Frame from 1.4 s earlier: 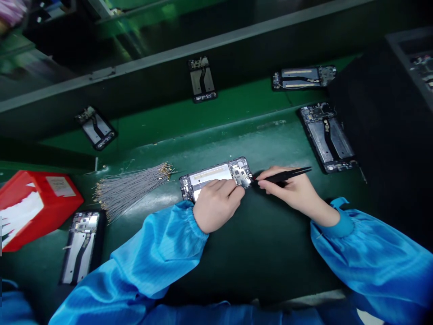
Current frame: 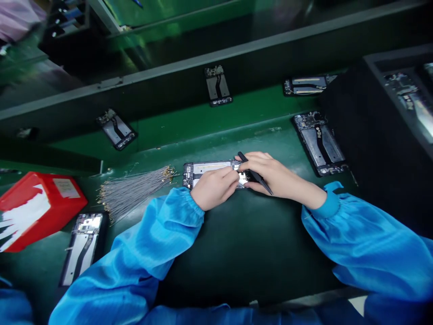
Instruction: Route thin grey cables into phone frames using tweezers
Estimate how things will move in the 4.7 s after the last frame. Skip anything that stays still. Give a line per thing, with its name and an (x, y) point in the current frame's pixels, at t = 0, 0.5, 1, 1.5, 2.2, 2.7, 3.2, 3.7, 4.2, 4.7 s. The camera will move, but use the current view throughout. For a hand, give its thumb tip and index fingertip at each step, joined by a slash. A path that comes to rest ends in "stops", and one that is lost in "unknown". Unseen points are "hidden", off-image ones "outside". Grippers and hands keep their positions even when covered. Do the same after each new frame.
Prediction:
black tweezers: (256, 175) (255, 174) (250, 173) (249, 170) (247, 170) (242, 167) (241, 168) (239, 169) (238, 168) (239, 151)
black and silver phone frame: (216, 175) (215, 172) (213, 172) (213, 174) (209, 173) (207, 174) (207, 174) (207, 175) (207, 174) (209, 153)
left hand: (238, 181)/(236, 183) (237, 192)/(243, 189) (238, 194)/(243, 191) (222, 189)/(234, 189) (223, 190)/(235, 189) (225, 191)/(231, 194) (223, 187)/(229, 189) (223, 184)/(226, 188) (223, 189)/(226, 193) (193, 170)/(194, 162)
right hand: (246, 181)/(239, 172) (249, 183)/(239, 173) (249, 182)/(237, 172) (245, 183)/(237, 169) (243, 183)/(235, 169) (237, 183)/(233, 167) (233, 184)/(232, 169) (232, 185)/(232, 170) (234, 183)/(231, 169) (236, 163)/(230, 150)

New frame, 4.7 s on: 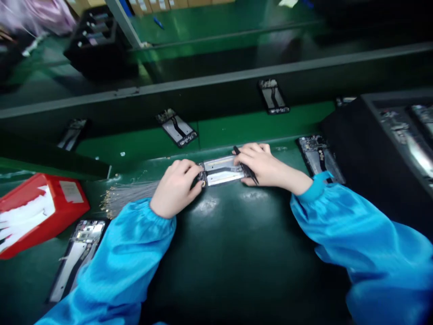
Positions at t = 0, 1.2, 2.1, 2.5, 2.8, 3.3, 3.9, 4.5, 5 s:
black tweezers: (246, 166) (246, 215) (240, 179) (240, 177) (242, 179) (234, 190) (281, 178) (276, 190) (275, 190)
black and silver phone frame: (223, 170) (270, 115) stops
black and silver phone frame: (273, 97) (235, 175) (244, 179) (243, 179) (243, 179) (244, 179) (229, 185) (219, 187) (219, 187)
thin grey cable: hidden hidden (217, 191) (217, 192) (218, 192) (218, 193) (241, 214) (242, 194) (241, 195)
left hand: (201, 182)/(203, 174) (208, 183)/(216, 179) (216, 188)/(215, 190) (217, 188)/(214, 191) (217, 188)/(215, 191) (215, 188)/(213, 191) (226, 205)/(224, 207) (237, 200)/(234, 203) (237, 200)/(234, 204)
right hand: (242, 178)/(237, 165) (240, 212)/(237, 204) (227, 184)/(225, 186) (225, 183)/(224, 184) (226, 182)/(225, 185) (221, 190)/(221, 194) (268, 179)/(268, 184) (257, 195)/(254, 194) (257, 196)/(253, 195)

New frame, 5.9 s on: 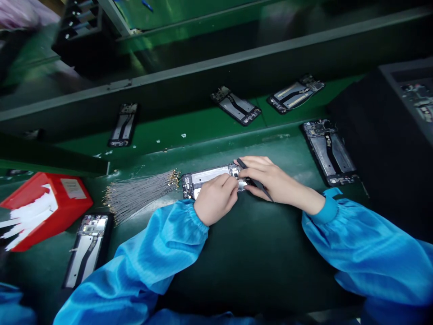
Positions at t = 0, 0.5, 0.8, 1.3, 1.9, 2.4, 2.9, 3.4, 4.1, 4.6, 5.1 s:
black tweezers: (255, 180) (256, 178) (257, 177) (258, 179) (256, 177) (252, 174) (249, 174) (244, 173) (241, 174) stops
black and silver phone frame: (216, 181) (214, 181) (215, 181) (215, 180) (216, 180) (214, 183) (211, 182) (209, 184) stops
thin grey cable: (235, 185) (236, 188) (237, 191) (236, 191) (237, 193) (231, 193) (231, 193) (229, 194) stops
left hand: (236, 187)/(236, 190) (237, 195)/(244, 192) (237, 199)/(246, 195) (237, 192)/(244, 190) (239, 201)/(246, 196) (226, 197)/(238, 195) (226, 197)/(238, 195) (228, 198)/(233, 199) (227, 198)/(232, 200) (224, 191)/(229, 193) (223, 195)/(228, 199)
right hand: (249, 185)/(240, 179) (249, 185)/(240, 177) (249, 189)/(242, 177) (250, 190)/(242, 178) (250, 187)/(241, 176) (248, 187)/(239, 174) (248, 188)/(239, 174) (238, 189)/(235, 173) (235, 189)/(233, 175) stops

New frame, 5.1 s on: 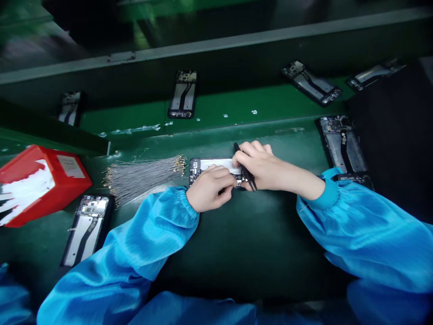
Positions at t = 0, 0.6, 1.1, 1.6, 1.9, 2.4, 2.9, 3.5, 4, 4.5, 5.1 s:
black tweezers: (246, 167) hidden hidden (258, 162) (239, 187) (238, 163) (244, 160) (241, 154) (241, 155) (237, 163) (286, 158)
black and silver phone frame: (222, 173) (261, 118) (268, 78) stops
black and silver phone frame: (311, 83) (318, 79) (306, 76) (261, 139) (247, 150) (248, 146) (244, 147) (243, 147) (242, 147) (245, 147) (238, 166)
thin grey cable: hidden hidden hidden hidden hidden (218, 166) (219, 167) (220, 168) (220, 168) (220, 170) (245, 181)
left hand: (230, 186)/(234, 190) (250, 139)/(249, 112) (211, 140)/(211, 127) (187, 166)/(190, 167) (217, 166)/(219, 167) (214, 165)/(219, 167) (216, 165)/(215, 171) (217, 166)/(215, 172) (218, 166)/(215, 172) (216, 168)/(215, 170) (237, 186)/(235, 187)
right hand: (240, 182)/(239, 169) (290, 98)/(298, 84) (298, 89)/(315, 74) (248, 169)/(250, 158) (231, 185)/(229, 183) (224, 162)/(220, 153) (226, 162)/(221, 158) (222, 163)/(223, 161) (223, 163)/(222, 162) (221, 167)/(220, 168) (269, 158)/(269, 162)

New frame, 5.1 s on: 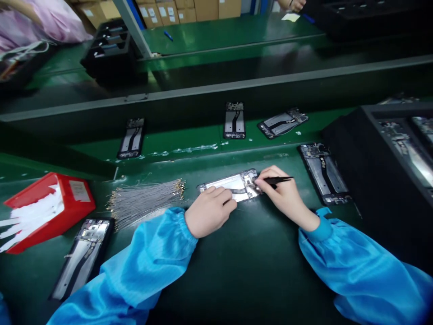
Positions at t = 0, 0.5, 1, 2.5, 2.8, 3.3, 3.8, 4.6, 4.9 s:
black tweezers: (274, 181) (288, 186) (285, 187) (261, 187) (261, 190) (259, 187) (252, 186) stops
thin grey cable: (239, 202) (251, 197) (253, 197) (244, 191) (247, 198) (246, 200) (245, 200) (240, 200) (239, 200)
left hand: (232, 207)/(231, 208) (243, 203)/(241, 207) (244, 205)/(242, 210) (241, 190)/(241, 192) (240, 201)/(250, 199) (241, 209)/(252, 202) (243, 209)/(253, 203) (235, 202)/(245, 201) (236, 202)/(244, 202)
right hand: (259, 180)/(260, 184) (269, 190)/(267, 190) (269, 192)/(266, 192) (258, 196)/(247, 177) (260, 196)/(249, 178) (258, 196)/(247, 175) (259, 197)/(245, 176) (254, 197)/(244, 177) (254, 198)/(244, 177)

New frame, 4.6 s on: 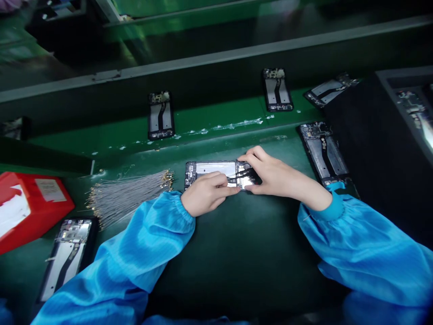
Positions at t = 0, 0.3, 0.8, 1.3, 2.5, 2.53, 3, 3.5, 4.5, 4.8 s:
black tweezers: (245, 173) (246, 172) (242, 169) (236, 168) (236, 172) (236, 172) (281, 100) (259, 128) (208, 197) (224, 178)
black and silver phone frame: (219, 175) (219, 176) (217, 177) (215, 177) (214, 179) (214, 179) (230, 172) (250, 95) (257, 92) (257, 92)
black and silver phone frame: (277, 89) (277, 89) (277, 89) (277, 89) (277, 89) (277, 89) (277, 89) (326, 57) (220, 179) (240, 173)
thin grey cable: (233, 189) (232, 190) (229, 190) (227, 192) (225, 193) (225, 193) (245, 145) (266, 94) (276, 95) (276, 95)
left hand: (228, 191)/(239, 190) (229, 192)/(238, 191) (226, 191)/(235, 192) (226, 191)/(234, 194) (224, 191)/(229, 196) (224, 191)/(229, 196) (224, 184)/(231, 159) (245, 105)/(235, 98) (187, 176)/(189, 178) (189, 172)/(193, 172)
right hand: (249, 185)/(238, 164) (249, 186)/(237, 165) (242, 186)/(239, 164) (241, 184)/(239, 165) (239, 185)/(238, 167) (239, 185)/(238, 167) (274, 105)/(282, 99) (294, 78)/(308, 76) (213, 202)/(216, 194) (222, 183)/(229, 179)

